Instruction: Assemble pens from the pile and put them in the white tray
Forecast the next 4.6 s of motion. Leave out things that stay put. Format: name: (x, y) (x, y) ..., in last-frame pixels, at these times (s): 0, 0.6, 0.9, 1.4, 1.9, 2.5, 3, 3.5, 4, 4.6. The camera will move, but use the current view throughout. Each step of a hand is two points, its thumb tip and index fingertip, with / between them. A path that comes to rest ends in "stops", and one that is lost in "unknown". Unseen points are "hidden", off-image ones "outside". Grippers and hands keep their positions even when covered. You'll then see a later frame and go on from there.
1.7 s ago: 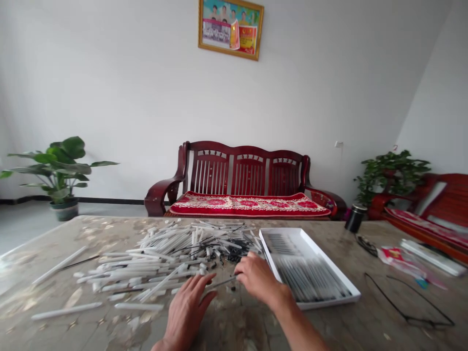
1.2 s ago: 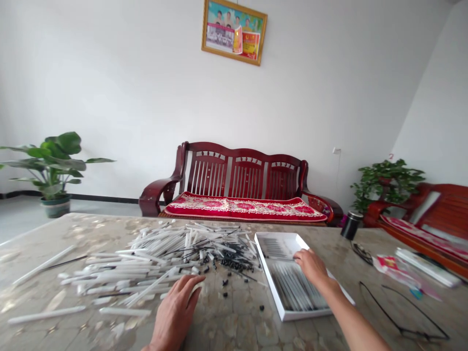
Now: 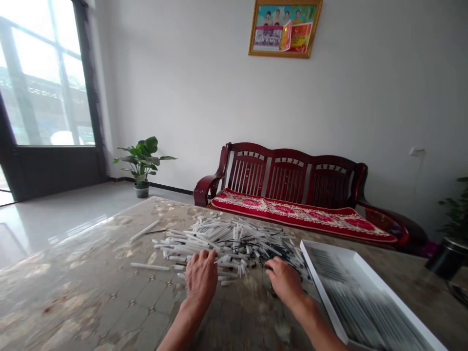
translucent white pen barrel: hidden (226, 253) (245, 270) (239, 267) (245, 272) (246, 273) (242, 268) (244, 270) (239, 267) (239, 262)
thin black ink refill: (294, 282) (291, 277) (290, 274) (274, 276) (266, 279) hidden hidden hidden hidden hidden
small black pen tip: hidden hidden hidden hidden hidden hidden (273, 281) (274, 271) (268, 281) (274, 290)
left hand: (213, 264)/(216, 259) (225, 256)/(226, 251) (245, 262)/(243, 265) (238, 264)/(238, 267) (246, 266)/(243, 270) (247, 271)/(245, 273) (243, 268)/(242, 268) (245, 269)/(244, 269) (239, 267)/(238, 266) (240, 261)/(238, 262)
right hand: (271, 271)/(265, 270) (297, 279)/(293, 280) (298, 278)/(292, 278) (281, 277)/(276, 279) (277, 282)/(271, 284) (276, 250)/(271, 248) (278, 286)/(269, 284) (273, 270)/(272, 270) (270, 284)/(263, 279) (276, 294)/(270, 294)

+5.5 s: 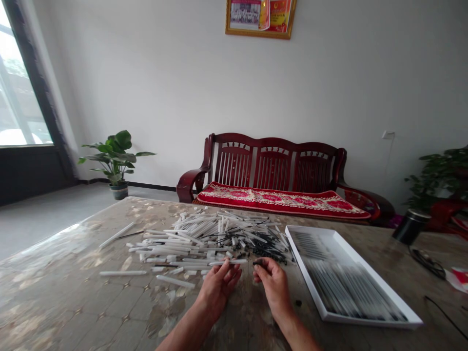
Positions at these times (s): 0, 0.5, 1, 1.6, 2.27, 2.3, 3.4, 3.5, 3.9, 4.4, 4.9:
translucent white pen barrel: (228, 262) (233, 265) (235, 264) (236, 265) (236, 266) (237, 267) (236, 269) (236, 270) (236, 268) (250, 257) (246, 260)
left hand: (230, 261)/(226, 261) (233, 264)/(230, 263) (234, 264)/(231, 264) (237, 263)/(233, 264) (237, 263)/(232, 265) (237, 263)/(232, 265) (238, 265)/(233, 268) (238, 265)/(233, 267) (244, 271)/(239, 271) (203, 270)/(210, 269) (211, 271)/(214, 271)
right hand: (254, 264)/(256, 263) (252, 266)/(254, 264) (254, 267)/(252, 266) (255, 265)/(253, 272) (253, 266)/(252, 275) (253, 267)/(252, 275) (250, 268)/(252, 284) (251, 266)/(252, 286) (249, 271)/(246, 280) (260, 262)/(256, 272) (255, 265)/(250, 271)

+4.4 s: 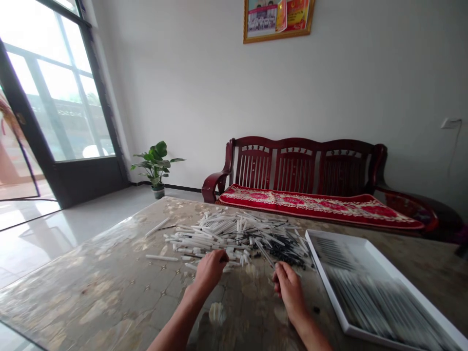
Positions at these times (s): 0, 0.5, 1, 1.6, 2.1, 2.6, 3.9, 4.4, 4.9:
translucent white pen barrel: (266, 256) (262, 259) (255, 261) (253, 268) (252, 276) (253, 285) (344, 257) (362, 262) hidden
translucent pen cap: hidden hidden (236, 253) (236, 266) (236, 273) (238, 282) hidden hidden hidden
left hand: (223, 264)/(229, 263) (229, 265)/(233, 266) (241, 259)/(236, 254) (240, 271)/(238, 264) (236, 277)/(238, 272) (239, 287)/(239, 282) (242, 290)/(244, 287) unknown
right hand: (275, 263)/(273, 272) (271, 264)/(266, 271) (272, 265)/(266, 268) (270, 271)/(264, 270) (265, 276)/(265, 284) (265, 283)/(271, 292) (356, 260)/(360, 266) (377, 268)/(375, 270) (403, 309)/(395, 301)

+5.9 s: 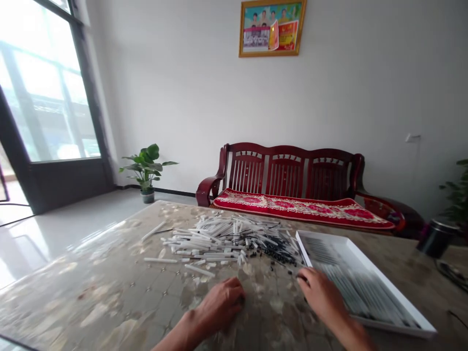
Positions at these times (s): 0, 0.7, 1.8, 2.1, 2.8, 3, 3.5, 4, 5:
small black pen tip: hidden hidden hidden hidden hidden hidden (274, 265) (267, 260) (264, 260)
left hand: (237, 308)/(247, 307) (223, 256)/(227, 254) (246, 260)/(249, 259) (247, 261)/(249, 260) (251, 262)/(253, 263) stops
right hand: (302, 278)/(297, 280) (284, 262)/(279, 261) (283, 263)/(273, 262) (284, 264)/(274, 263) (270, 262)/(262, 260) (257, 256)/(255, 244) (273, 269)/(272, 268) (266, 262)/(264, 260) (264, 260)/(261, 261)

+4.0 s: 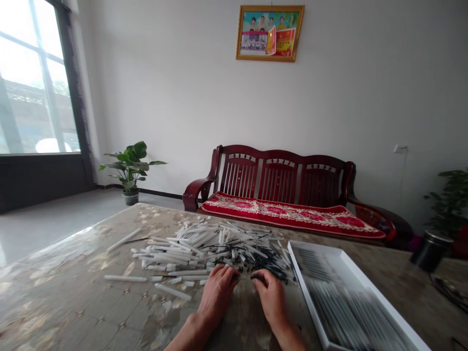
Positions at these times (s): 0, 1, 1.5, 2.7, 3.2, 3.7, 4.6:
left hand: (236, 279)/(239, 280) (237, 278)/(241, 279) (239, 279)/(243, 281) (239, 270)/(238, 272) (236, 267)/(235, 268) (236, 267)/(235, 268) (239, 272)/(238, 272)
right hand: (254, 279)/(251, 277) (251, 277)/(249, 278) (252, 275)/(250, 285) (261, 271)/(259, 275) (256, 271)/(252, 288) (251, 274)/(251, 285) (254, 277)/(254, 302)

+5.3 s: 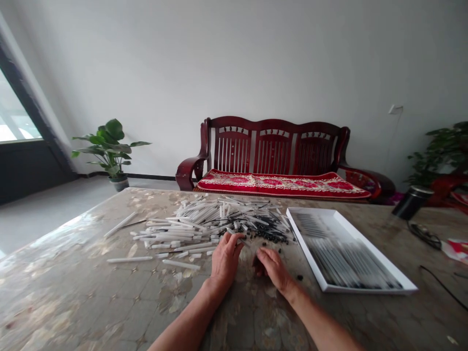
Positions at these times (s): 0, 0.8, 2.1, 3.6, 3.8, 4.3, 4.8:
translucent white pen barrel: (240, 242) (217, 237) (227, 239) (235, 240) (235, 239) (240, 247) (320, 222)
translucent pen cap: hidden (241, 238) (247, 241) (251, 242) (248, 241) hidden hidden
left hand: (239, 244)/(244, 237) (211, 230)/(215, 235) (225, 233)/(228, 237) (238, 240)/(238, 239) (236, 238)/(236, 238) (251, 251)/(250, 246) (251, 250)/(247, 246)
right hand: (256, 248)/(254, 265) (244, 244)/(240, 240) (246, 248)/(245, 237) (251, 242)/(255, 244) (252, 238)/(251, 243) (251, 248)/(247, 246) (328, 226)/(321, 223)

